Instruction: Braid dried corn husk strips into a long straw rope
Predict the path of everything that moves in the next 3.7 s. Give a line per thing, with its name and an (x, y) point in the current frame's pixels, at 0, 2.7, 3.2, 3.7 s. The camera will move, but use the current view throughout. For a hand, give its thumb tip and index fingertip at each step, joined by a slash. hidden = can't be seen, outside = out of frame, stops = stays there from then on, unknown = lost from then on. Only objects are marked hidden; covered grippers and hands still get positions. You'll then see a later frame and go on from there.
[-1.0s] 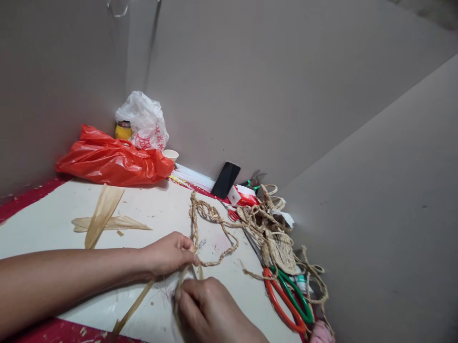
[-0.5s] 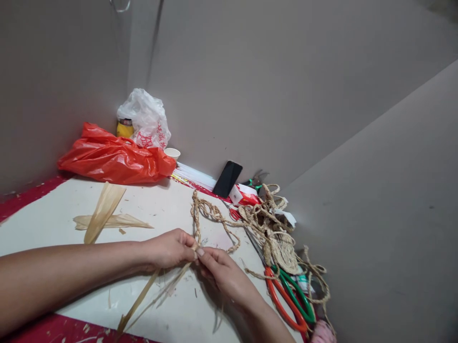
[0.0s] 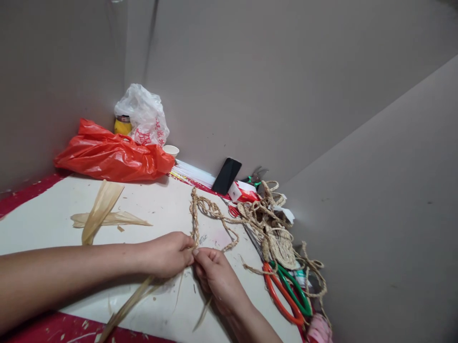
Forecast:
braided corn husk rope: (195, 229) (186, 215) (191, 228) (192, 226)
wide dried corn husk: (100, 210) (187, 217) (195, 313) (184, 320)
left hand: (193, 258)/(194, 267) (192, 257)/(192, 262) (198, 248)/(191, 259) (194, 247)/(188, 258)
right hand: (192, 247)/(197, 269) (192, 177)/(194, 184) (189, 285)/(193, 291) (182, 271)/(188, 296)

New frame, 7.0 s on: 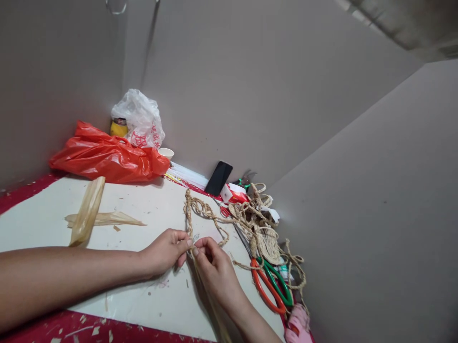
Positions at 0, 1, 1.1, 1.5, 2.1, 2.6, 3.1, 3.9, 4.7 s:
left hand: (196, 240)/(188, 256) (199, 248)/(194, 258) (197, 246)/(191, 257) (195, 246)/(192, 260) (200, 245)/(194, 261) (201, 243)/(191, 251) (196, 246)/(191, 242) (186, 245)/(188, 253) (187, 245)/(191, 247)
right hand: (197, 247)/(197, 253) (197, 245)/(205, 255) (195, 245)/(202, 255) (197, 248)/(197, 264) (188, 247)/(184, 267) (213, 242)/(206, 246) (190, 244)/(188, 262) (188, 245)/(190, 263) (191, 249)/(191, 260)

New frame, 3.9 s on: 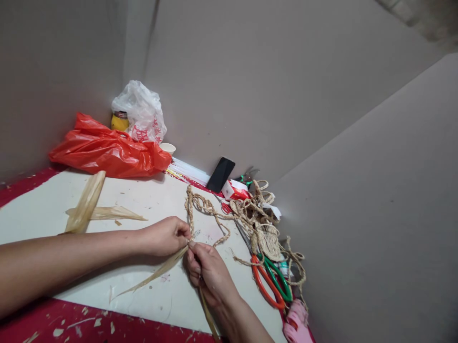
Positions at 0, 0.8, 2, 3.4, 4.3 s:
left hand: (188, 241)/(189, 248) (189, 241)/(192, 243) (192, 250)/(183, 257) unknown
right hand: (189, 240)/(191, 259) (192, 244)/(192, 255) (197, 253)/(201, 269) (192, 245)/(198, 269) (191, 248)/(187, 259)

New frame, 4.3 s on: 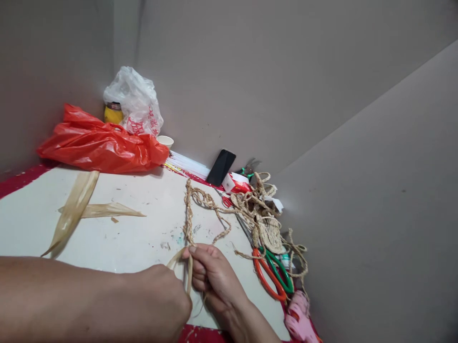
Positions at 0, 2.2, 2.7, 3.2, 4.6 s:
wide dried corn husk: (74, 208) (65, 200) (226, 300) (179, 310) (183, 295)
right hand: (189, 245)/(186, 257) (85, 183)/(87, 180) (210, 260)/(207, 259) (170, 284)/(173, 286) (181, 268)/(185, 274)

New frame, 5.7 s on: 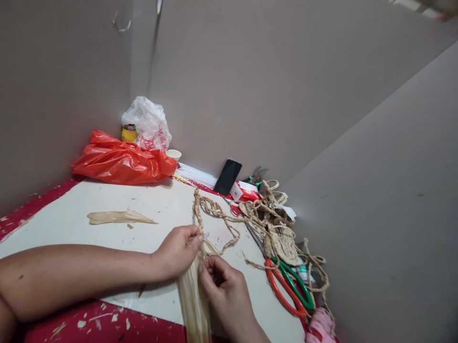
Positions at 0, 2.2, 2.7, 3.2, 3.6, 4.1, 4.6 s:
wide dried corn husk: (193, 300) (186, 298) (146, 254) (107, 212) stops
left hand: (204, 236)/(200, 246) (203, 245)/(198, 251) (203, 246)/(200, 252) (205, 243)/(205, 248) (208, 245)/(201, 252) (210, 243)/(203, 252) (213, 246)/(208, 255)

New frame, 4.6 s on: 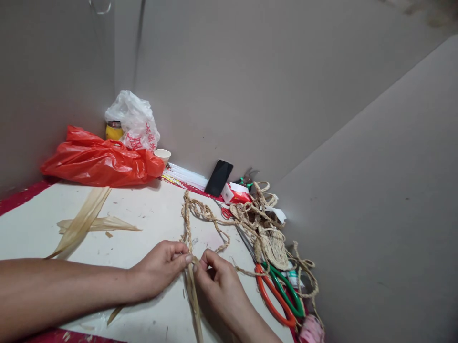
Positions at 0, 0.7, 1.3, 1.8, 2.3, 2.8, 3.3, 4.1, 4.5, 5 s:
braided corn husk rope: (188, 230) (188, 232) (188, 232) (187, 232) (188, 233) (190, 232) (189, 233) (184, 233) (183, 238) (182, 229)
left hand: (197, 258)/(192, 269) (193, 260)/(190, 273) (193, 259)/(189, 270) (196, 256)/(185, 272) (190, 262)/(183, 275) (199, 258)/(196, 273) (193, 259)/(188, 275) (190, 263)/(188, 275) (187, 260)/(186, 266) (188, 261)/(186, 250)
right hand: (196, 263)/(204, 275) (192, 271)/(195, 281) (199, 267)/(190, 262) (195, 265)/(191, 273) (191, 264)/(192, 278) (204, 256)/(193, 261) (194, 264)/(202, 278) (183, 266)/(174, 273) (202, 257)/(198, 273) (186, 257)/(186, 277)

